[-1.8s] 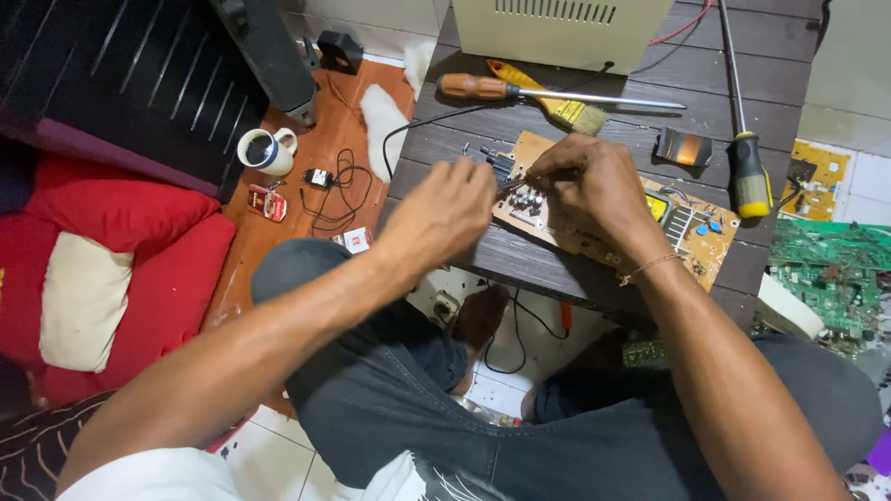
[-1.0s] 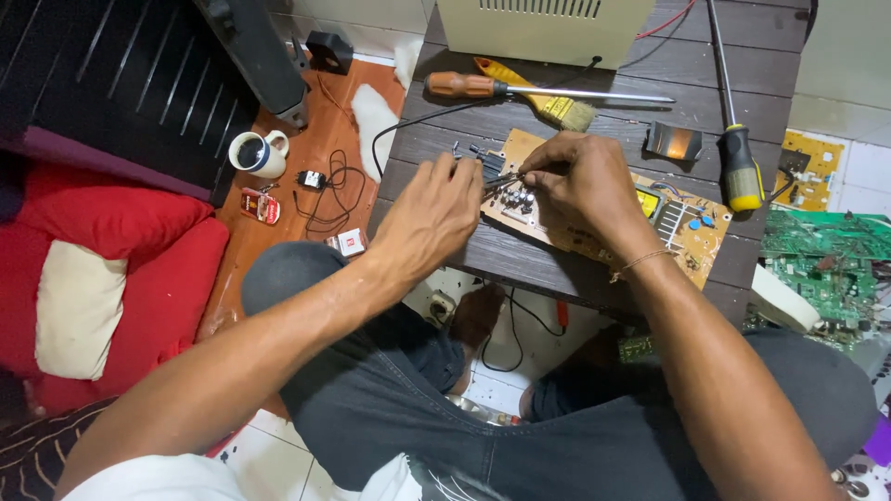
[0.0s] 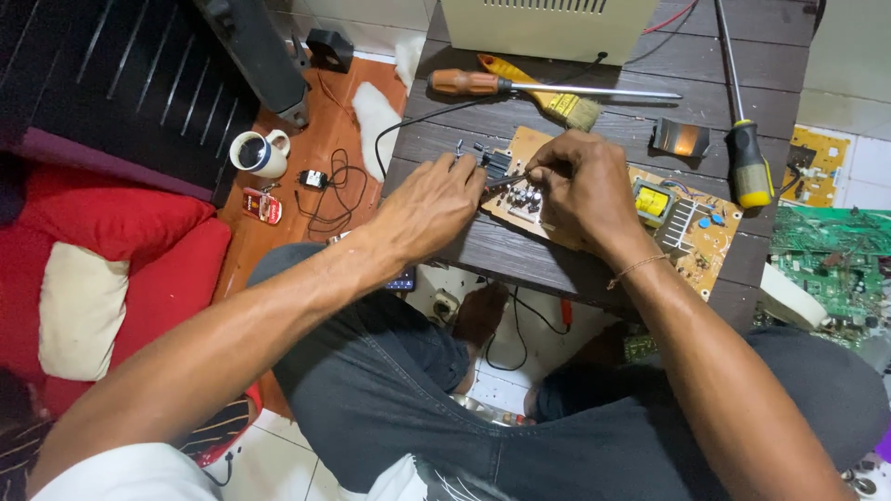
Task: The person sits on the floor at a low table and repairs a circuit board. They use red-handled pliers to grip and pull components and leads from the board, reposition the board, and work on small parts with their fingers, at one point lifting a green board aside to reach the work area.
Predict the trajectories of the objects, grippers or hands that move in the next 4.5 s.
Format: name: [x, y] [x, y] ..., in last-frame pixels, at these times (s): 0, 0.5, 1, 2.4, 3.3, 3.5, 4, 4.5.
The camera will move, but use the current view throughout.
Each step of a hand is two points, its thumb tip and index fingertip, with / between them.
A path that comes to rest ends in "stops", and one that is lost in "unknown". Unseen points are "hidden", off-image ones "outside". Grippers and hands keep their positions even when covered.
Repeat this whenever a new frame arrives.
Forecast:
red-handled pliers: [486, 188] [484, 189] [504, 181] [500, 182] hidden hidden [476, 194] [484, 209]
left hand: [469, 186]/[470, 179] [445, 201]/[468, 177] [479, 168]/[478, 169] [483, 189]/[475, 172] [506, 163]/[495, 170] [519, 154]/[512, 154] [466, 214]/[461, 226] [473, 213]/[483, 233]
right hand: [534, 171]/[533, 169] [534, 174]/[534, 169] [535, 174]/[536, 167] [536, 172]/[541, 170] [545, 169]/[542, 169] [556, 174]/[549, 154] [535, 168]/[530, 164] [537, 171]/[523, 169]

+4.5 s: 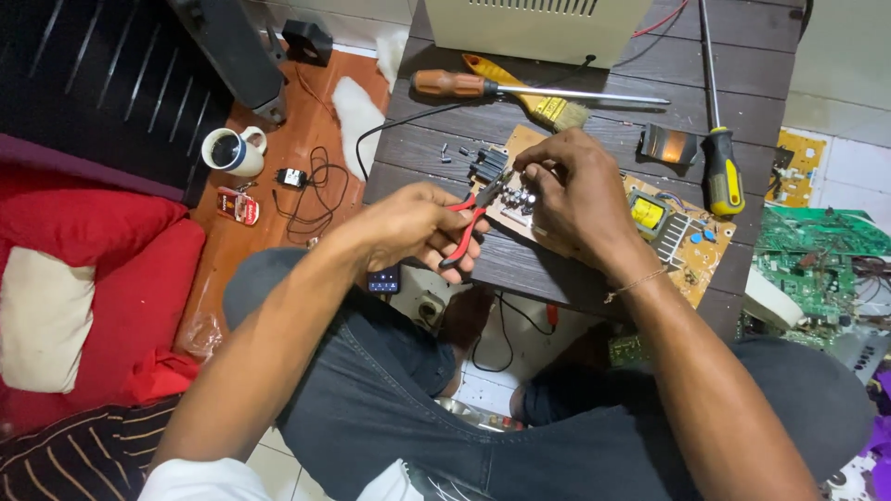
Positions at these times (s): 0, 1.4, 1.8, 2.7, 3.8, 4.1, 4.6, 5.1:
red-handled pliers: [476, 209] [483, 208] [493, 211] [511, 217] [485, 211] [497, 217] [479, 202] [479, 204]
left hand: [466, 213]/[476, 233] [469, 208]/[486, 224] [482, 214]/[506, 223] [508, 202]/[525, 237] [491, 216]/[487, 247] [503, 209]/[508, 249] [485, 186]/[483, 220] [490, 204]/[478, 237]
right hand: [531, 170]/[516, 168] [548, 223]/[551, 137] [524, 216]/[559, 117] [581, 189]/[570, 114] [608, 174]/[564, 114] [582, 179]/[561, 116] [603, 172]/[561, 111] [572, 188]/[558, 117]

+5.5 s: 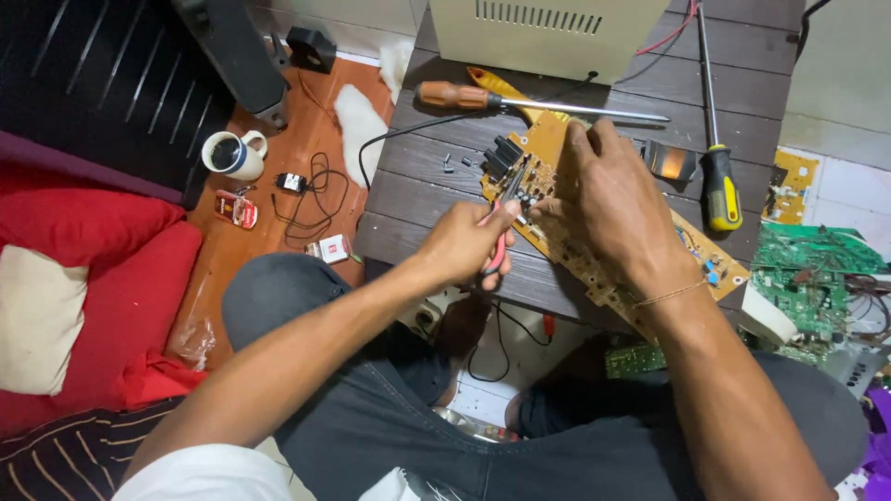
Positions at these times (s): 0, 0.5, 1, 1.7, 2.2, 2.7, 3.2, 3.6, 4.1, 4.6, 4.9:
red-handled pliers: [498, 213] [483, 182] [498, 205] [469, 209] [499, 212] [497, 176] [487, 191] [499, 194] [498, 205] [505, 185] [505, 171]
left hand: [510, 204]/[506, 244] [507, 168]/[495, 193] [511, 201]/[507, 237] [504, 198]/[485, 194] [513, 200]/[508, 241] [494, 188]/[465, 206] [496, 204]/[479, 231] [504, 210]/[490, 227] [505, 186]/[498, 221] [512, 139]/[515, 188] [518, 113]/[528, 170]
right hand: [562, 183]/[568, 124] [568, 196]/[573, 123] [566, 199]/[572, 120] [563, 197]/[571, 130] [542, 203]/[569, 128] [549, 198]/[565, 131] [525, 199]/[552, 148] [551, 172]/[551, 166] [551, 177]/[550, 164] [549, 183]/[554, 165] [553, 181]/[557, 165]

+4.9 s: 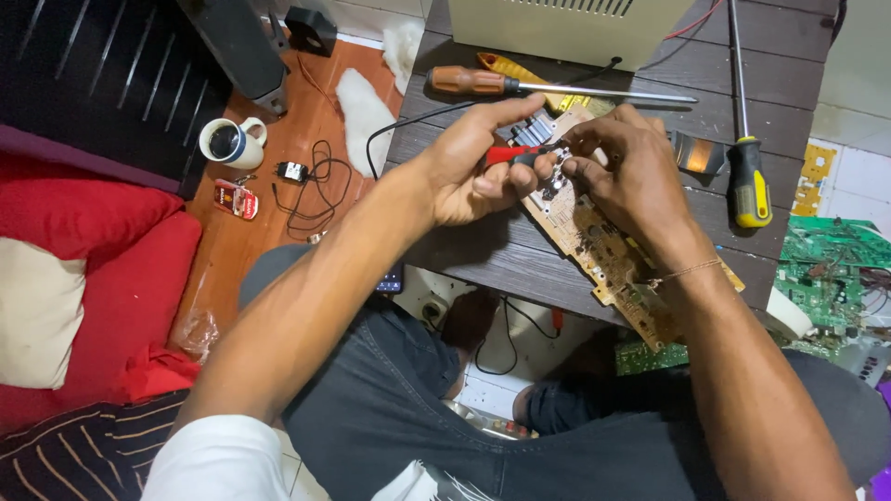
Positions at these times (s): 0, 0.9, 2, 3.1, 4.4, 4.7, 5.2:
red-handled pliers: [518, 154] [514, 188] [535, 134] [545, 183] [514, 201] [516, 196] [511, 190]
left hand: [533, 94]/[542, 154] [522, 186]/[520, 207] [553, 122]/[546, 147] [538, 156]/[553, 184] [518, 220]/[514, 236] [523, 204]/[523, 227] [517, 202]/[519, 224]
right hand: [564, 166]/[569, 149] [564, 168]/[562, 144] [571, 161]/[573, 135] [562, 161]/[575, 121] [555, 145]/[561, 145] [563, 142]/[566, 145] [573, 137]/[576, 149]

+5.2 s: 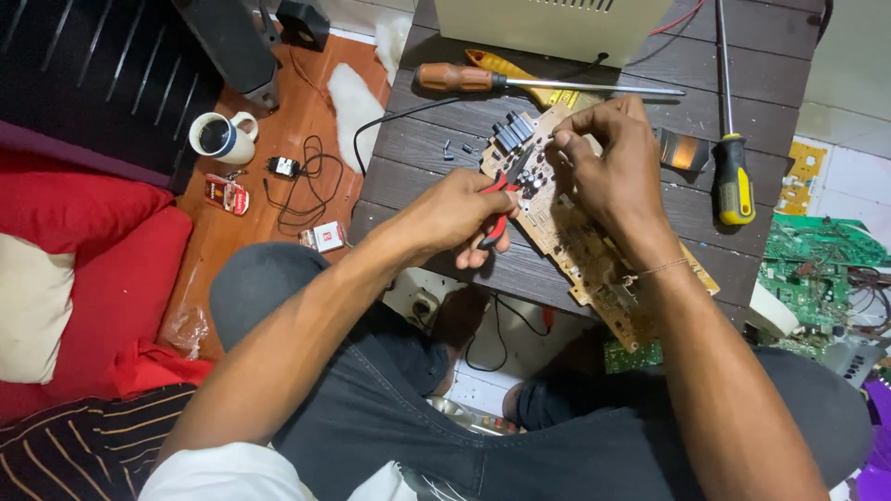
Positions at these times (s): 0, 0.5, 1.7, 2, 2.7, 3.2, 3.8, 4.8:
red-handled pliers: [503, 191] [505, 193] [498, 199] [493, 198] [500, 201] [499, 193] [516, 164] hidden
left hand: [508, 203]/[510, 224] [508, 200]/[511, 219] [505, 214]/[506, 232] [500, 220]/[495, 247] [502, 211]/[508, 231] [505, 199]/[507, 223] [478, 180]/[480, 193] [493, 132]/[468, 150]
right hand: [566, 137]/[569, 149] [568, 142]/[565, 135] [555, 154]/[553, 149] [541, 151]/[563, 152] [546, 145]/[552, 149] [545, 153]/[549, 141] [545, 162]/[555, 132] [559, 153]/[561, 138]

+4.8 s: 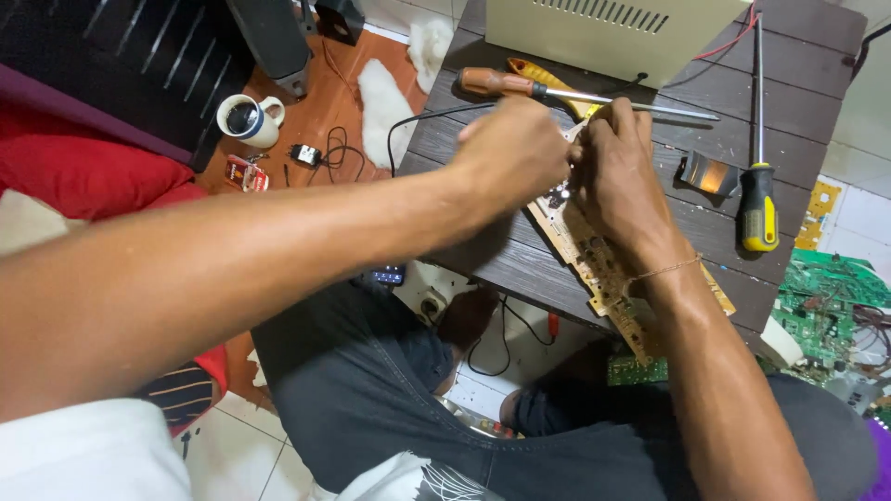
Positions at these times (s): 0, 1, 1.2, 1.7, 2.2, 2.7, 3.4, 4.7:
red-handled pliers: hidden [469, 203] [469, 201] [439, 194] stops
tan circuit board: [620, 242] [590, 242] stops
tiny electronic component: hidden hidden hidden [569, 208] [558, 203] [552, 245] hidden hidden
left hand: [514, 140]/[489, 154] [482, 229]/[441, 196] [495, 226]/[444, 195] [553, 224]/[557, 199] [554, 219]/[555, 217] [540, 251]/[547, 258] [540, 234]/[548, 236] [521, 220]/[529, 225]
right hand: [576, 166]/[579, 152] [590, 184]/[591, 197] [589, 191]/[590, 204] [578, 201]/[578, 214] [570, 200]/[563, 211] [562, 252]/[549, 236] [587, 224]/[584, 219] [591, 178]/[592, 160]

